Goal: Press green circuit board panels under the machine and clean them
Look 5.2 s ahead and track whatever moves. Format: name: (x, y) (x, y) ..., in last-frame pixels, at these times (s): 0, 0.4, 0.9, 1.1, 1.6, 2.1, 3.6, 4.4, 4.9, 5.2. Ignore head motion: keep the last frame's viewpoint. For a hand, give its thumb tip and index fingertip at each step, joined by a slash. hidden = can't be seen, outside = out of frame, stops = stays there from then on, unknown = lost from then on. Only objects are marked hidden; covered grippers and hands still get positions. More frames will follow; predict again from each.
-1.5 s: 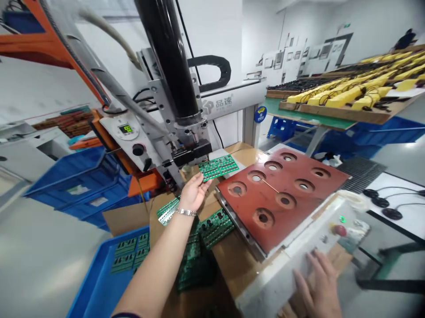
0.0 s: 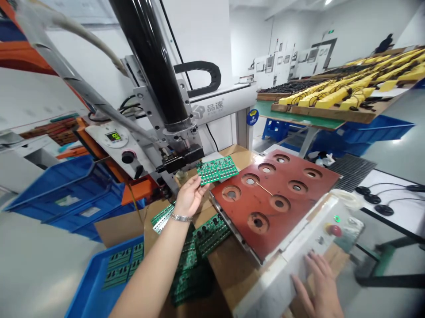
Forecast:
green circuit board panel: (217, 170) (218, 168) (214, 165) (215, 165) (217, 165) (216, 167) (213, 172) (211, 169) stops
left hand: (198, 175)/(201, 173) (198, 172)/(200, 169) (195, 171)/(198, 168) (195, 170)/(198, 167) (197, 169)/(199, 166) (197, 172)/(200, 169) (195, 180)/(196, 177) (192, 176)/(193, 173) stops

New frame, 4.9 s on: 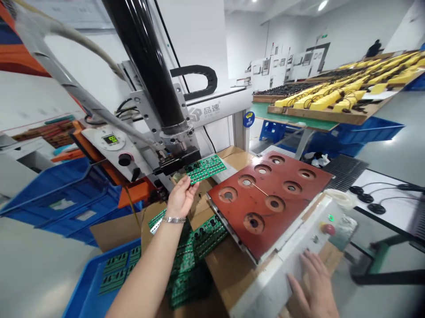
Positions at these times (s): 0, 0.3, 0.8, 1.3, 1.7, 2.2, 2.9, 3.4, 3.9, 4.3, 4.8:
green circuit board panel: (206, 169) (207, 169) (206, 170) (202, 175) (198, 176) (198, 176) (197, 176) stops
left hand: (186, 176)/(188, 173) (187, 175)/(189, 172) (187, 177)/(189, 174) (183, 182)/(185, 179) (178, 184)/(180, 181) (178, 186)/(180, 182) (180, 188)/(178, 185) (178, 186)/(177, 183) (178, 184)/(178, 181) (179, 184)/(178, 183) (172, 184)/(175, 180)

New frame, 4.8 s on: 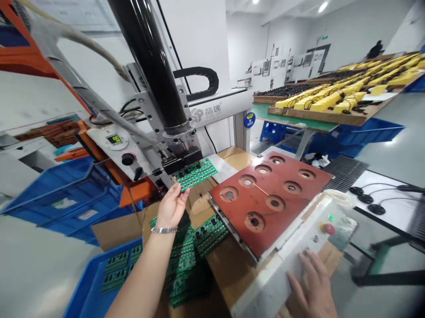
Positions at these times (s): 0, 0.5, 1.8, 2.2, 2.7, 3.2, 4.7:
green circuit board panel: (196, 174) (193, 178) (193, 179) (192, 178) (189, 177) (192, 176) outside
left hand: (174, 183)/(176, 179) (173, 187)/(175, 184) (176, 192)/(176, 188) (174, 192)/(174, 188) (173, 190)/(172, 187) (174, 186)/(174, 185) (143, 293)/(140, 287)

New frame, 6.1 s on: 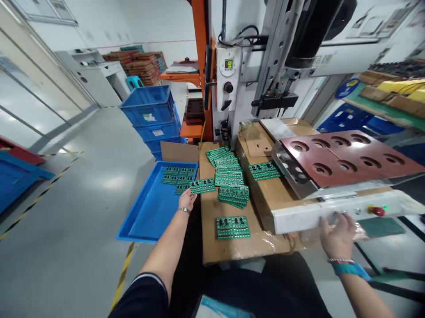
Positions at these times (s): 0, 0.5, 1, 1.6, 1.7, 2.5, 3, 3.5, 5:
green circuit board panel: hidden (206, 181) (212, 179) (221, 172) (221, 172) (221, 172) hidden hidden hidden
green circuit board panel: (229, 178) (229, 178) (229, 178) (232, 177) (233, 175) (246, 139) (284, 127) (294, 123) (294, 121)

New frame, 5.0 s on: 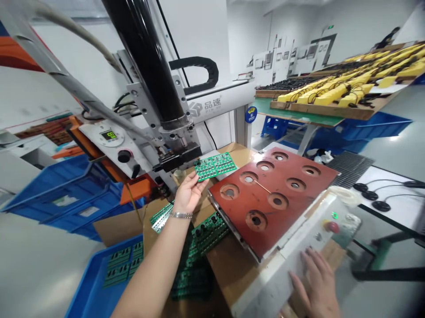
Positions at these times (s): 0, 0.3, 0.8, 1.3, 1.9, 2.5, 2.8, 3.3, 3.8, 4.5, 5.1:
green circuit board panel: (216, 165) (216, 165) (214, 164) (215, 165) (210, 167) (211, 168) (211, 171) (208, 168) (207, 165) (209, 166) (205, 165)
left hand: (193, 172)/(196, 168) (194, 171)/(196, 167) (192, 169)/(194, 166) (196, 171)/(196, 168) (192, 175)/(192, 173) (194, 179)/(193, 174) (193, 182)/(192, 177) (192, 179)/(190, 175) (186, 174)/(188, 171) (188, 174)/(190, 171) (184, 174)/(186, 170)

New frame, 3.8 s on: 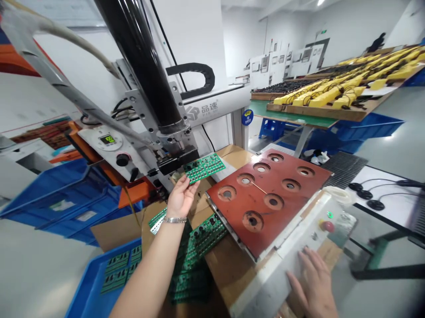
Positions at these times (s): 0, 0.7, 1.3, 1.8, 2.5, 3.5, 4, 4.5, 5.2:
green circuit board panel: (205, 167) (206, 168) (203, 168) (199, 175) (197, 176) (194, 174) (194, 173) (195, 173) (192, 176)
left hand: (184, 176)/(186, 174) (186, 176)/(188, 173) (182, 177)/(184, 173) (182, 185)/(181, 182) (180, 189)/(179, 184) (178, 188)/(176, 184) (178, 187)/(175, 184) (179, 187)/(177, 183) (175, 192)/(172, 188)

